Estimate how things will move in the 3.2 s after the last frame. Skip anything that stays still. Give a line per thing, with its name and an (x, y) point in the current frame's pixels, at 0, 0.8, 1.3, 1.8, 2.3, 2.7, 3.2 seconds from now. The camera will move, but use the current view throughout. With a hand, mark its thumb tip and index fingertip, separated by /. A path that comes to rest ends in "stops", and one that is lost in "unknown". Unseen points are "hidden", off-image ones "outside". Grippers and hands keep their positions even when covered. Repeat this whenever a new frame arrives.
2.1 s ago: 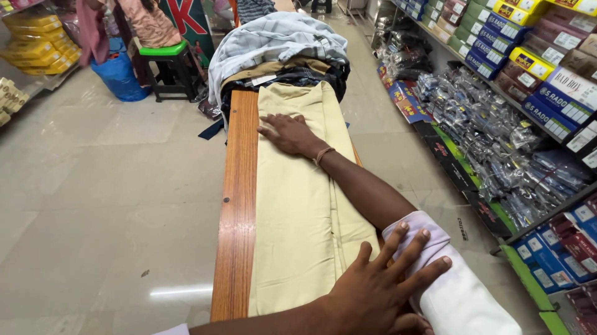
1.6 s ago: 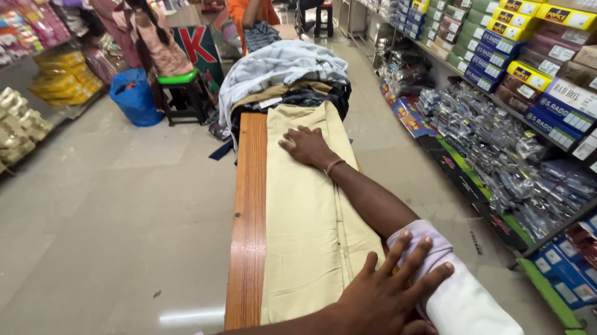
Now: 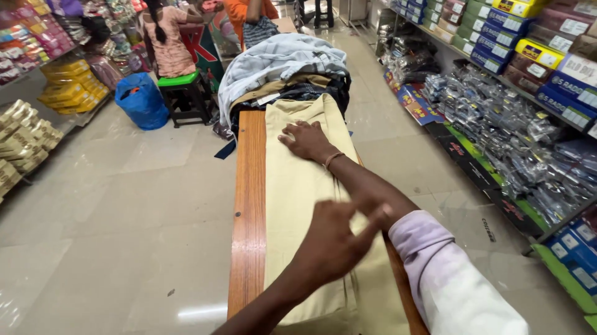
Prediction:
left hand: (358, 197)/(340, 177) (396, 315)/(378, 272) unknown
right hand: (282, 141)/(285, 137) (280, 139)/(285, 134) (281, 138)/(285, 132) (284, 138)/(287, 131) (282, 140)/(286, 133) (282, 137)/(285, 129) (259, 158)/(262, 150)

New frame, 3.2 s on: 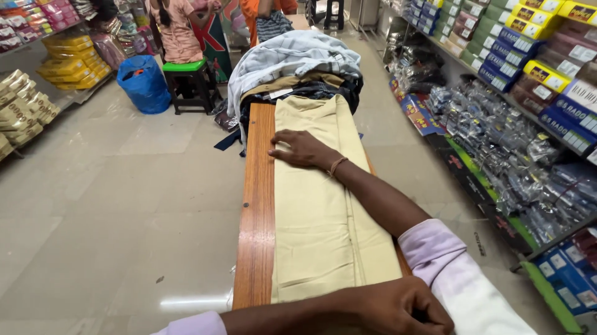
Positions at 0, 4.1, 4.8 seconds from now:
right hand: (272, 150)/(274, 143) (278, 148)/(281, 129) (272, 153)/(275, 133)

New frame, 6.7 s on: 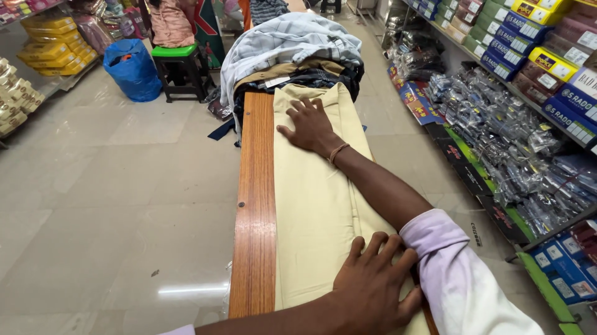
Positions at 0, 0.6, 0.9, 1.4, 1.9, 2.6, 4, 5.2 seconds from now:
right hand: (276, 130)/(286, 114) (269, 137)/(274, 116) (272, 135)/(274, 118) (274, 133)/(275, 117) (274, 133)/(275, 117) (275, 131)/(275, 116) (274, 132)/(275, 115) (298, 204)/(293, 191)

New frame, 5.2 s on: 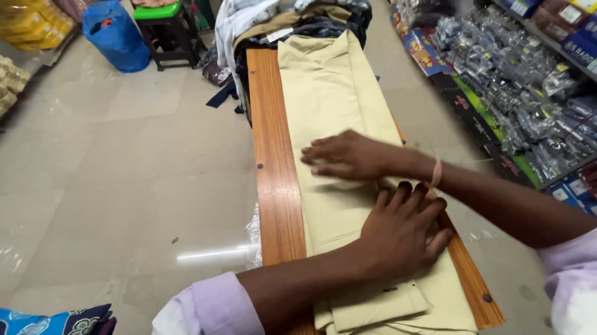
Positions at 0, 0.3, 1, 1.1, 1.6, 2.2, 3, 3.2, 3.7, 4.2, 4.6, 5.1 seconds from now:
left hand: (444, 239)/(437, 203) (443, 233)/(431, 195) (436, 231)/(423, 193) (435, 230)/(421, 197) (435, 231)/(419, 200) (440, 230)/(423, 201) (438, 230)/(424, 197) (437, 232)/(423, 204) (438, 233)/(425, 193) (431, 238)/(418, 211) (429, 236)/(413, 227) (430, 247)/(423, 230)
right hand: (312, 164)/(305, 152) (313, 161)/(294, 136) (326, 174)/(302, 145) (324, 161)/(304, 133) (312, 111)/(306, 84) (313, 131)/(299, 105) (331, 142)/(319, 110) (326, 104)/(324, 77) (294, 154)/(277, 131) (290, 99)/(287, 76) (284, 119)/(275, 99) (278, 99)/(278, 72)

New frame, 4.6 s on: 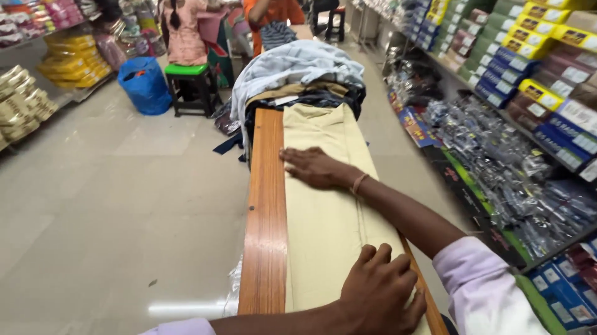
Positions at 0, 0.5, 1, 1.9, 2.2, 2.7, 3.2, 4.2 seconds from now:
left hand: (419, 298)/(404, 287) (420, 309)/(413, 291) (426, 315)/(412, 317) (370, 270)/(353, 229) (377, 299)/(360, 247) (348, 248)/(335, 212) outside/(376, 296) unknown
right hand: (288, 173)/(281, 154) (284, 154)/(286, 132) (276, 160)/(275, 140) (278, 156)/(280, 136) stops

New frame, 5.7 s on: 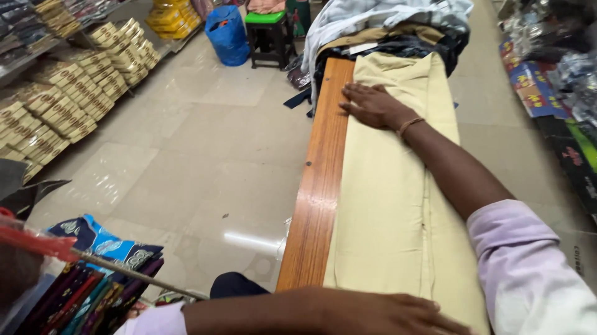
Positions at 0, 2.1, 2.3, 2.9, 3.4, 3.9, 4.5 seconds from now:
left hand: outside (417, 298)/(444, 292) (419, 279)/(461, 253) (395, 303)/(439, 287) (387, 301)/(415, 256) (374, 292)/(396, 229) (369, 288)/(390, 235)

